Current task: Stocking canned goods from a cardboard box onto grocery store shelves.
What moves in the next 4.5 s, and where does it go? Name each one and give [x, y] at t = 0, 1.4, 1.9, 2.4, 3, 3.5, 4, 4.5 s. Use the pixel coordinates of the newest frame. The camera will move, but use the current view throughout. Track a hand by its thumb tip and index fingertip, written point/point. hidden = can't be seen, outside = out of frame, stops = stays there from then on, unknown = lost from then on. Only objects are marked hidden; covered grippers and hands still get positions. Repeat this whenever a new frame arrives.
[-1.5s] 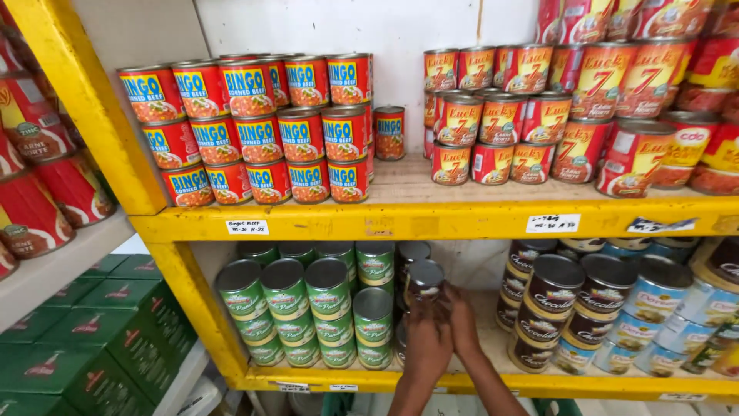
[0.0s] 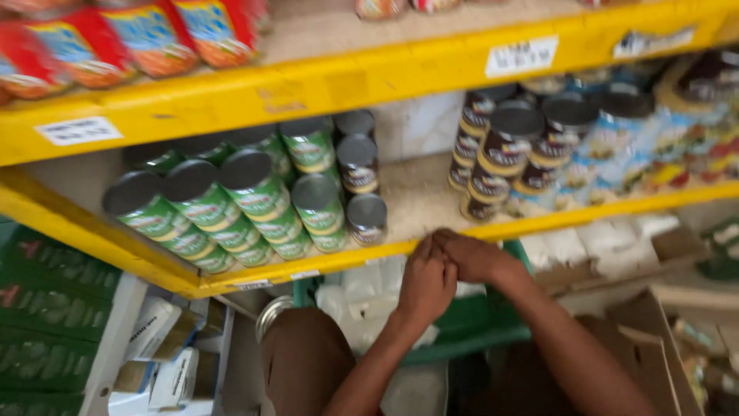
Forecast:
brown chocolate-label can: [707, 76] [707, 76] [721, 77] [708, 113] [482, 204] [384, 205] [371, 202] [371, 202]
left hand: [450, 263]/[443, 243] [648, 175]/[630, 125] [726, 120]/[725, 46] [719, 183]/outside [510, 276]/[481, 228] [399, 266]/[358, 218] [392, 257]/[343, 212] [392, 255]/[344, 211]
right hand: [443, 266]/[432, 246] [702, 120]/outside [697, 127]/outside [672, 158]/[686, 138] [498, 242]/[501, 170] [397, 236]/[398, 184] [377, 229]/[386, 184] [375, 229]/[386, 187]

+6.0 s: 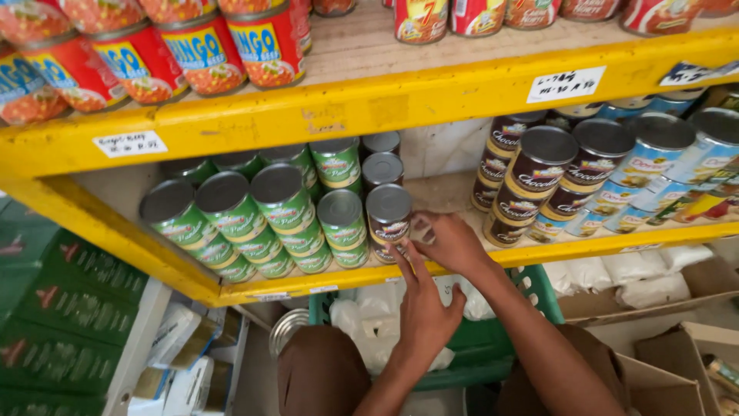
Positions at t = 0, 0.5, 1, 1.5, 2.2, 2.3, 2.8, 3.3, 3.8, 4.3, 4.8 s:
pale-label can with silver lid: hidden hidden hidden hidden hidden hidden hidden [695, 94] outside outside outside
left hand: [458, 286]/[402, 238] [480, 308]/[430, 250] [485, 278]/[474, 227] [599, 102]/[588, 74] [594, 122]/[592, 91] [590, 126]/[590, 94] [605, 108]/[612, 70] [658, 122]/[704, 55] [660, 161]/outside outside outside/[660, 410]
right hand: [409, 243]/[413, 222] [437, 258]/[443, 261] [491, 238]/[478, 234] [693, 71]/outside [691, 59]/[723, 26] [706, 51]/[738, 17] [701, 73]/outside outside outside outside outside

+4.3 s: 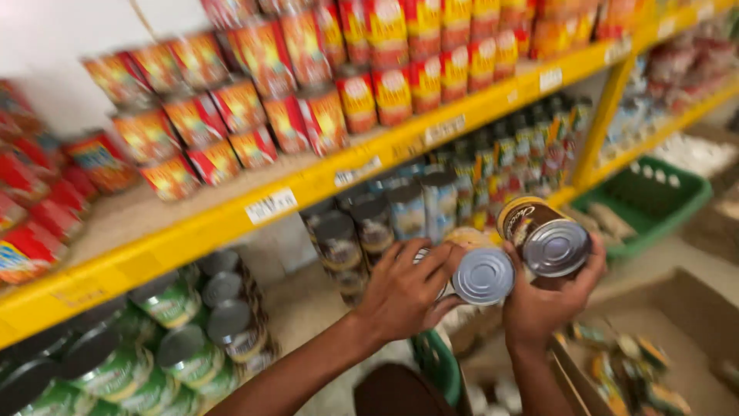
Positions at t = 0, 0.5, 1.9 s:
pale-label can with silver lid: [477, 268] outside hidden
brown chocolate-label can: [544, 237] [569, 410] outside
left hand: [457, 295]/[463, 245] outside/[505, 403] outside
right hand: [503, 243]/[583, 230] [544, 409]/[585, 398] outside

